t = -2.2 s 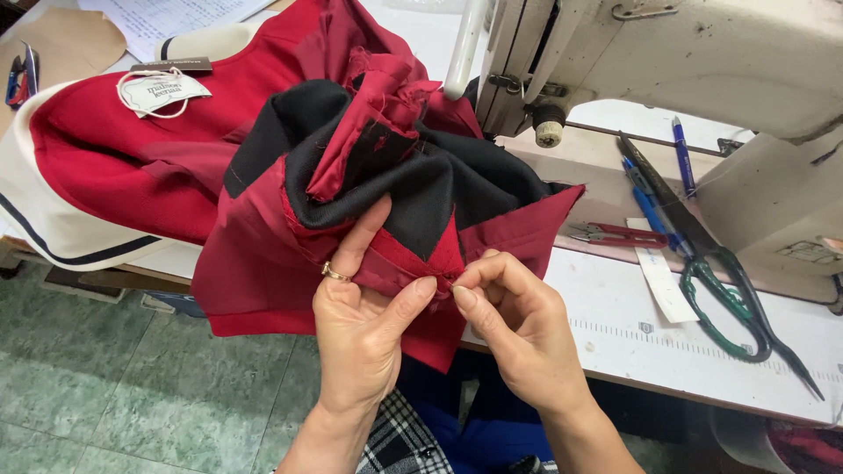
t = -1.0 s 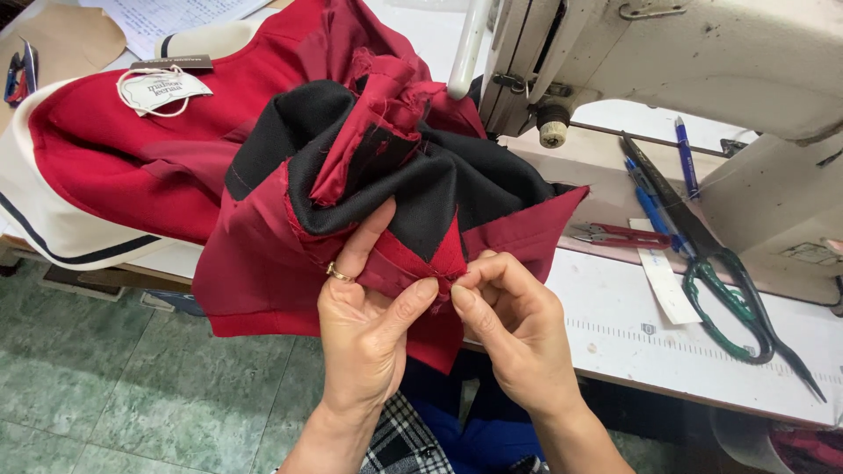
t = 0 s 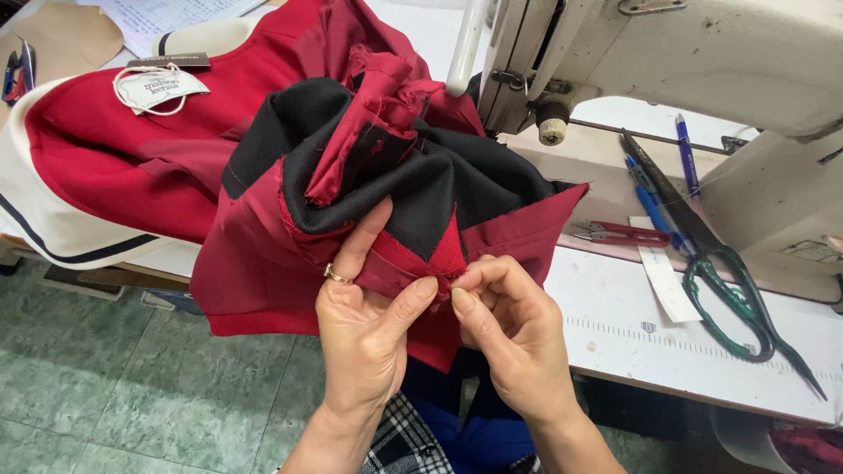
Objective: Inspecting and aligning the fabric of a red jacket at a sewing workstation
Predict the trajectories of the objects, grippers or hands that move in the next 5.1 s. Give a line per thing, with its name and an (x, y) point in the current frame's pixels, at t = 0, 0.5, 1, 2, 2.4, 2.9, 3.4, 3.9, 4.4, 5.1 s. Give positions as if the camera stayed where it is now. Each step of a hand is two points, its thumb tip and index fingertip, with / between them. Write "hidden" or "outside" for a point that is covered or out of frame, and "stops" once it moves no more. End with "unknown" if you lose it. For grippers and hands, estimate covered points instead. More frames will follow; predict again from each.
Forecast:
sewing needle with red thread: (449, 284) (450, 277) (446, 277) (435, 275) hidden hidden hidden (461, 293) stops
left hand: (434, 284)/(383, 204) (440, 281)/(397, 207) (442, 281)/(403, 212) (441, 281)/(394, 207) (433, 278)/(377, 203) (431, 278)/(371, 202) (428, 279)/(403, 228) (434, 281)/(414, 227) stops
right hand: (456, 296)/(459, 292) (455, 292)/(470, 278) (443, 293)/(449, 261) (442, 274)/(449, 280) (618, 195)/(624, 196) outside (697, 208)/(703, 224) (479, 306)/(471, 305) stops

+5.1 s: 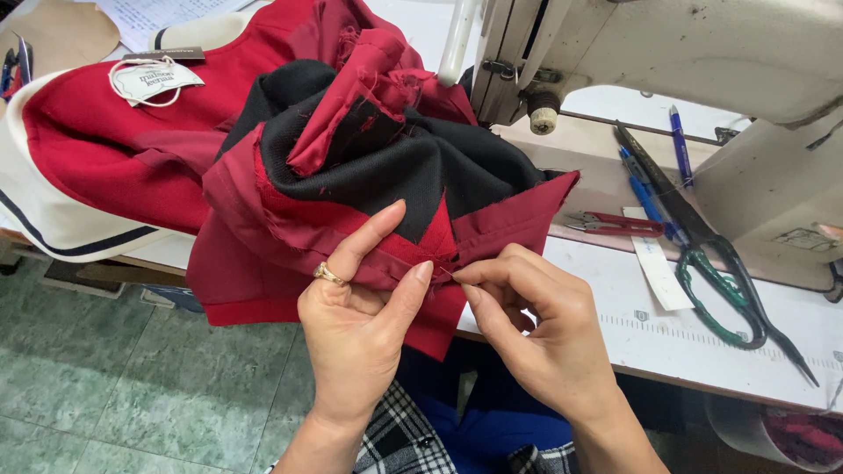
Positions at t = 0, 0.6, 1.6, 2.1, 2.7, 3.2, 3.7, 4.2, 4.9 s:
left hand: (431, 268)/(402, 211) (431, 266)/(402, 209) (424, 268)/(396, 220) (407, 255)/(356, 198) (399, 258)/(356, 206) (409, 260)/(374, 213) (416, 264)/(377, 213) (420, 265)/(381, 208) (419, 270)/(382, 208)
right hand: (467, 287)/(455, 284) (463, 285)/(453, 280) (438, 269)/(434, 260) (607, 272)/(605, 272) (779, 271)/(785, 284) (466, 276)/(458, 273) (465, 277)/(447, 271) (460, 278)/(445, 272) (449, 276)/(445, 282)

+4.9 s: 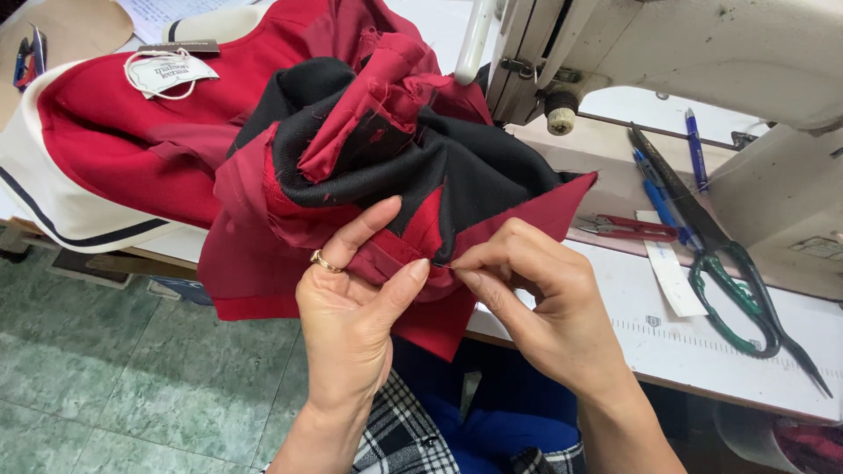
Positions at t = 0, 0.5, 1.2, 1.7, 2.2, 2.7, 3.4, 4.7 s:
sewing needle with red thread: (444, 266) (442, 267) (443, 268) (444, 268) hidden hidden (510, 176) hidden
left hand: (430, 266)/(393, 203) (427, 267)/(393, 203) (429, 267)/(396, 205) (433, 268)/(398, 206) (435, 264)/(405, 211) (393, 255)/(365, 197) (365, 253)/(369, 232) (379, 187)/(355, 133)
right hand: (460, 273)/(455, 279) (461, 278)/(454, 276) (463, 278)/(454, 276) (457, 275)/(461, 278) (484, 256)/(475, 255) outside/(835, 238) (496, 262)/(492, 196) (507, 260)/(494, 215)

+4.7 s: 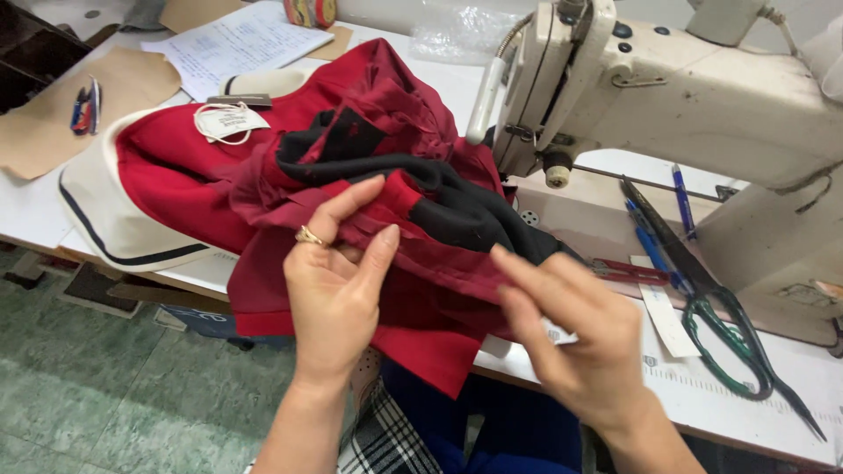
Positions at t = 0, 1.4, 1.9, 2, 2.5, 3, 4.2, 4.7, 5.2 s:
red jacket with cream collar: (336, 198) (299, 187) (288, 190) (288, 190) (287, 192) (288, 192) (297, 189) stops
left hand: (396, 227)/(377, 182) (304, 252)/(278, 248) (325, 220)/(297, 197) (347, 239)/(333, 215) (384, 276)/(374, 246) (323, 248)/(312, 198) (329, 268)/(308, 198) (266, 212)/(274, 182) (334, 221)/(335, 202)
right hand: (504, 293)/(493, 253) (520, 404)/(513, 407) unknown

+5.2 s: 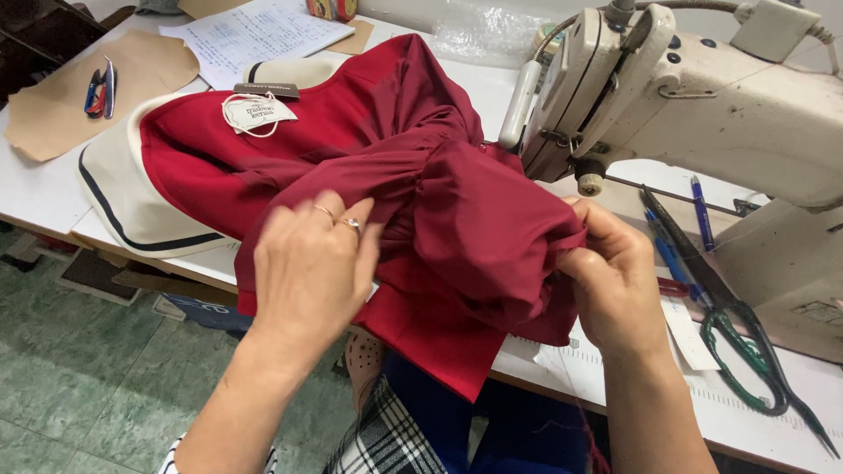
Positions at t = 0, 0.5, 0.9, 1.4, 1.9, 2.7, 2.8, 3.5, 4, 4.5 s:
red jacket with cream collar: (342, 188) (345, 189) (346, 187) (364, 188) (360, 190) (362, 186) (361, 183) (353, 186) (354, 179) (365, 161)
left hand: (371, 223)/(371, 204) (365, 235)/(387, 209) (388, 235)/(378, 215) (411, 244)/(412, 233) (472, 265)/(465, 260) (340, 202)/(360, 192) (350, 222)/(353, 199) (429, 301)/(436, 277) (379, 215)/(380, 155) (399, 190)/(402, 192)
right hand: (555, 259)/(548, 242) (469, 355)/(440, 312) (488, 305)/(482, 288) (538, 192)/(543, 201) (545, 180)/(551, 196) (476, 356)/(463, 308) (468, 418)/(440, 365) (454, 272)/(464, 228) (483, 261)/(492, 259) (482, 258)/(489, 256)

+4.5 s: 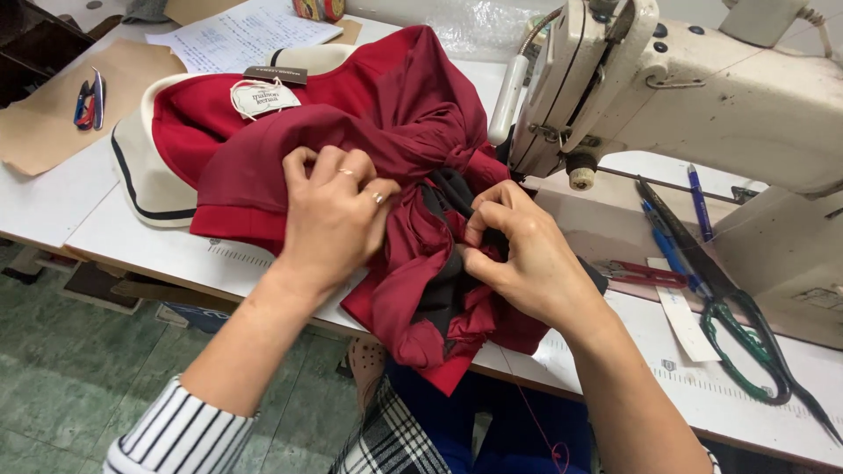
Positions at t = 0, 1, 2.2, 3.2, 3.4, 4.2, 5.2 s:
red jacket with cream collar: (349, 161) (341, 166) (328, 155) (340, 150) (340, 143) (336, 134) (336, 118)
left hand: (386, 189)/(389, 190) (362, 202)/(369, 200) (345, 171)/(347, 164) (326, 188)/(288, 207) (340, 175)/(261, 138) (382, 165)/(356, 160) (375, 164)/(357, 150)
right hand: (471, 254)/(477, 251) (465, 213)/(442, 195) (457, 229)/(436, 168) (481, 236)/(464, 198) (451, 266)/(423, 205) (411, 240)/(413, 163) (389, 239)/(406, 149)

